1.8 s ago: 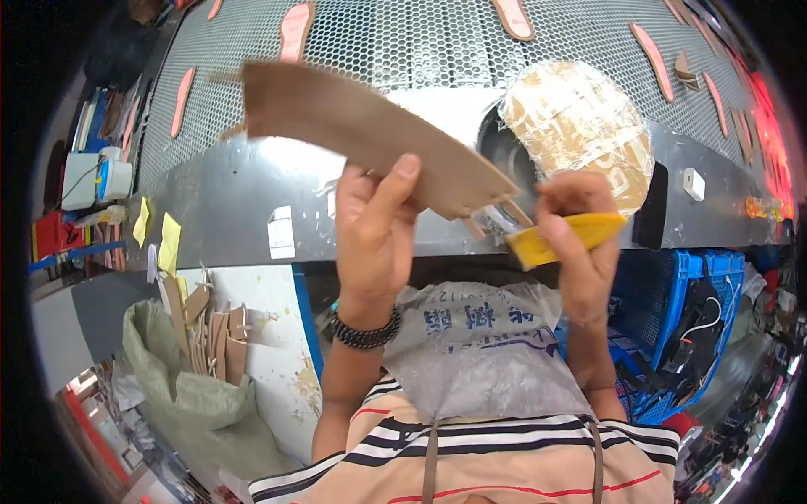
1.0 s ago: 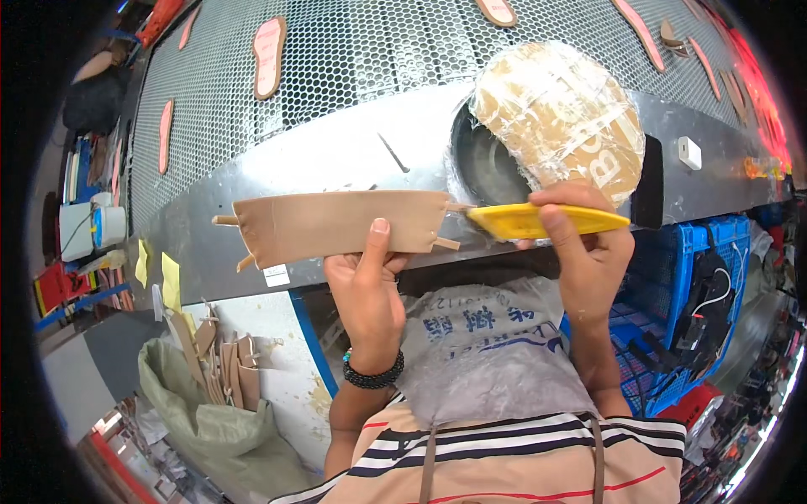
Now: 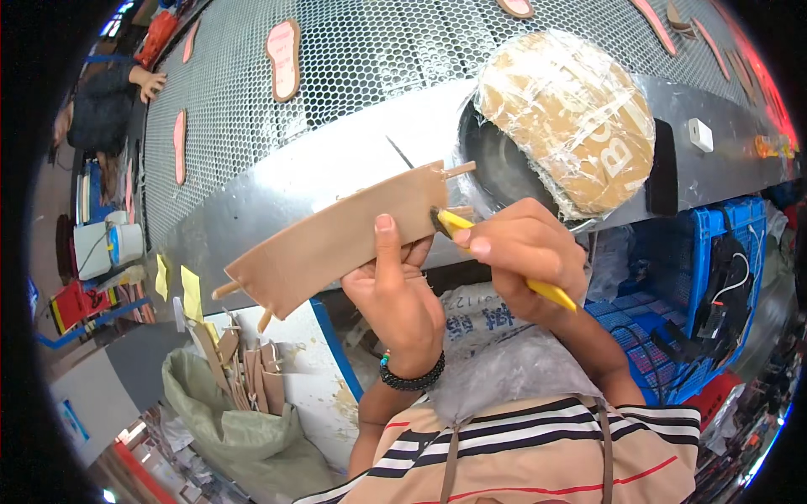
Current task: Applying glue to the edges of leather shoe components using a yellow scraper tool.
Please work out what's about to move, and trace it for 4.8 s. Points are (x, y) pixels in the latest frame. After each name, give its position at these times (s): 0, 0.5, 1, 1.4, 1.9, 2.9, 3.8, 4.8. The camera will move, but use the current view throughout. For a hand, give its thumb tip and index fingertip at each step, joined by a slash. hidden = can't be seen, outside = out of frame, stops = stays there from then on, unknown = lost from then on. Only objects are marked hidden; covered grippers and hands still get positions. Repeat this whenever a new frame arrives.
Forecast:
yellow glue scraper: (502, 258) (580, 190) (652, 235) (683, 253) (594, 192) (567, 195) (545, 213) (536, 253)
tan leather piece with tabs: (340, 237) (347, 230) outside (621, 13) stops
tan leather piece with tabs: hidden hidden hidden hidden (217, 353) (370, 339) (328, 293) (341, 268)
left hand: (380, 219)/(375, 203) (385, 217)/(372, 196) outside/(544, 3) outside (233, 362)/(215, 354) (341, 350)/(353, 291) (350, 281)/(348, 252) (370, 248)/(359, 215)
right hand: (492, 251)/(488, 235) (549, 174)/(555, 158) (646, 219)/(653, 214) (685, 245)/(689, 235) (617, 178)/(604, 151) (562, 193)/(561, 170) (543, 209)/(541, 196) (510, 261)/(509, 247)

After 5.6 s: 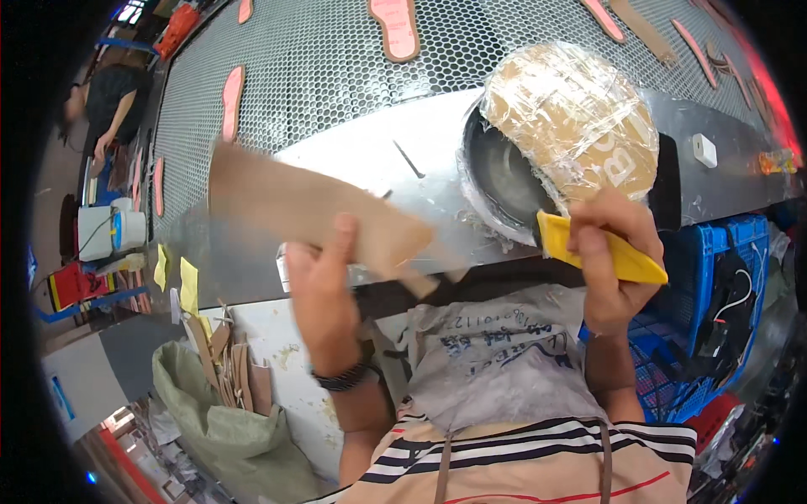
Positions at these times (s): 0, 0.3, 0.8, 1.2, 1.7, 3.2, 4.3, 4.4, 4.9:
yellow glue scraper: (600, 249) (518, 209) (538, 237) (554, 210) (561, 226) (632, 232) (596, 221) (602, 218) (582, 199)
tan leather piece with tabs: (322, 212) (339, 262) (338, 216) (370, 239) (385, 249) (425, 84) outside stops
tan leather piece with tabs: hidden hidden hidden hidden hidden hidden (221, 348) (225, 330) (281, 335)
left hand: (350, 221)/(351, 201) (336, 248)/(337, 225) (398, 212)/(418, 172) (392, 241)/(395, 227) (409, 246)/(405, 230) (431, 81)/(444, 85) (207, 328)/(193, 311) (217, 329)/(209, 308) (267, 330)/(270, 313)
right hand: (570, 228)/(564, 211) (458, 228)/(464, 181) (534, 205)/(523, 190) (557, 209)/(550, 195) (573, 210)/(559, 200) (638, 217)/(634, 213) (627, 211)/(614, 195) (625, 207)/(610, 193) (598, 196)/(589, 180)

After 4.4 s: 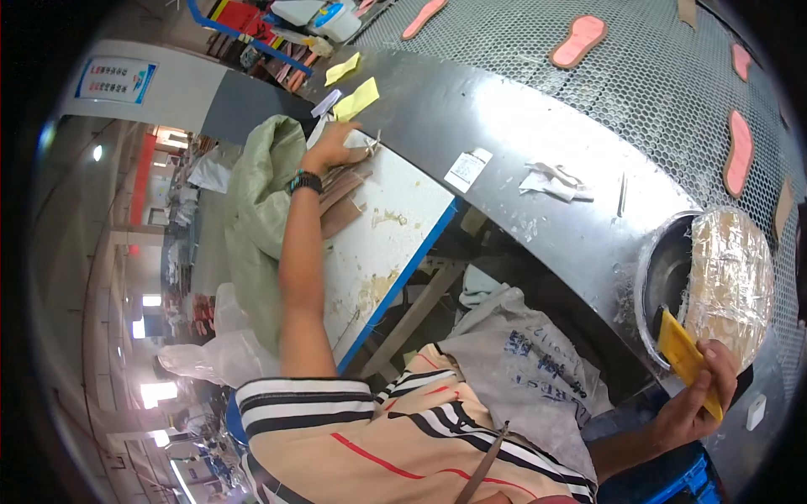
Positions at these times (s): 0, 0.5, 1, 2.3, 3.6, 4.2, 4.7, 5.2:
yellow glue scraper: (688, 363) (692, 338) (670, 327) (637, 315) (669, 346) (677, 349) (675, 320) (685, 340)
tan leather piece with tabs: (351, 154) (431, 196) (520, 306) (574, 194) (602, 238) (642, 202) (553, 194) (590, 208)
left hand: (346, 147)/(356, 129) (420, 184)/(431, 176) (520, 336)/(535, 331) (573, 213)/(573, 195) (549, 231)/(553, 218) (609, 244)/(603, 202) (578, 214)/(574, 195) (608, 253)/(604, 247)
right hand: (705, 372)/(708, 354) (703, 346)/(706, 332) (666, 324)/(674, 306) (623, 322)/(645, 297) (644, 311)/(676, 283) (657, 288)/(669, 281) (669, 322)/(683, 307) (680, 328)/(689, 319)

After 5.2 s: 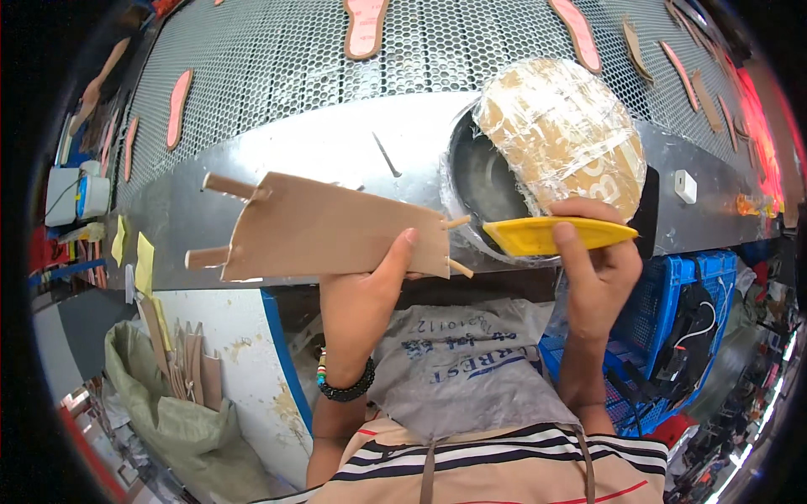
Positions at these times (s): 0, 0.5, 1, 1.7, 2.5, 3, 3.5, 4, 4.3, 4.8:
yellow glue scraper: (559, 234) (509, 300) (572, 282) (664, 270) (620, 206) (546, 223) (537, 234) (518, 237) (474, 292) (553, 265)
tan leather piece with tabs: (340, 231) (331, 233) (320, 257) outside outside (593, 15) stops
tan leather piece with tabs: hidden hidden hidden hidden (164, 319) (158, 336) (333, 351) (322, 267) (327, 258) (329, 249)
left hand: (410, 230)/(404, 225) (408, 211)/(399, 204) (394, 217)/(385, 205) outside/(450, 17) (171, 323)/(161, 320) (129, 367)/(151, 293) (381, 366)/(390, 343) (373, 249)/(367, 225) (379, 238)/(369, 216) (378, 221)/(369, 193)
right hand: (543, 228)/(546, 213) (504, 319)/(493, 298) (543, 266)/(565, 272) (672, 260)/(679, 259) (652, 196)/(643, 178) (548, 222)/(549, 209) (530, 235)/(532, 225) (509, 238)/(513, 222) (478, 314)/(472, 293) (516, 274)/(534, 261)

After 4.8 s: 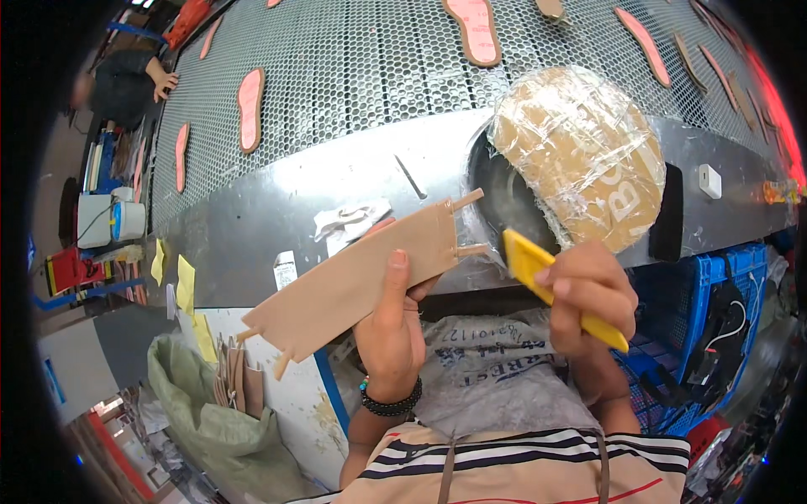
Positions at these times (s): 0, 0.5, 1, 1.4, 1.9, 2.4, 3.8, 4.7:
yellow glue scraper: (564, 290) (547, 231) (589, 271) (563, 302) (587, 297) (541, 254) (547, 297) (571, 256)
tan leather piece with tabs: (353, 280) (355, 271) (333, 257) (448, 241) (309, 288) (338, 275) (317, 281) (454, 51)
left hand: (396, 252)/(388, 222) (395, 249)/(383, 214) (396, 277)/(394, 251) (409, 232)/(378, 205) (373, 262)/(359, 215) (400, 266)/(388, 240) (370, 254)/(362, 223) (217, 355)/(208, 351)
right hand: (530, 298)/(542, 289) (516, 244)/(524, 221) (537, 285)/(561, 232) (509, 285)/(515, 261) (581, 289)/(584, 246) (539, 258)/(537, 244) (526, 286)/(533, 285) (571, 256)/(567, 233)

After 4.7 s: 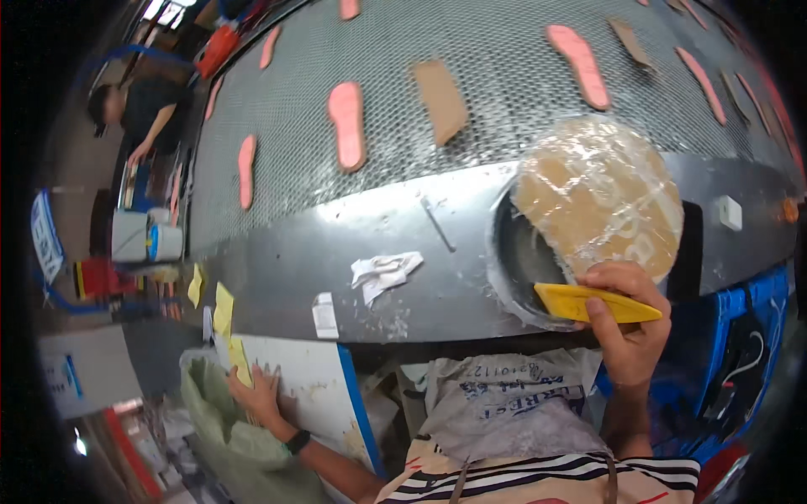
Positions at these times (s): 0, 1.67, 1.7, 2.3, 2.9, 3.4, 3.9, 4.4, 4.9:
yellow glue scraper: (596, 304) (581, 297) (582, 299) (523, 345) (538, 351) (580, 309) (599, 343) (589, 358) (597, 319)
tan leather piece with tabs: hidden (397, 335) (391, 327) (409, 295) (406, 300) (399, 307) (382, 291) (469, 273) (388, 281)
left hand: (259, 364)/(249, 359) (416, 349)/(427, 330) (414, 337)/(422, 318) (426, 292)/(438, 278) (412, 297)/(427, 276) (411, 305)/(427, 283) (414, 316)/(416, 290) (399, 340)/(384, 320) (397, 290)/(412, 265)
right hand: (596, 303)/(594, 284) (581, 299)/(581, 287) (578, 297)/(577, 286) (522, 346)/(518, 336) (542, 342)/(539, 336) (557, 300)/(553, 285) (549, 345)/(562, 288) (528, 335)/(539, 319) (577, 318)/(583, 295)

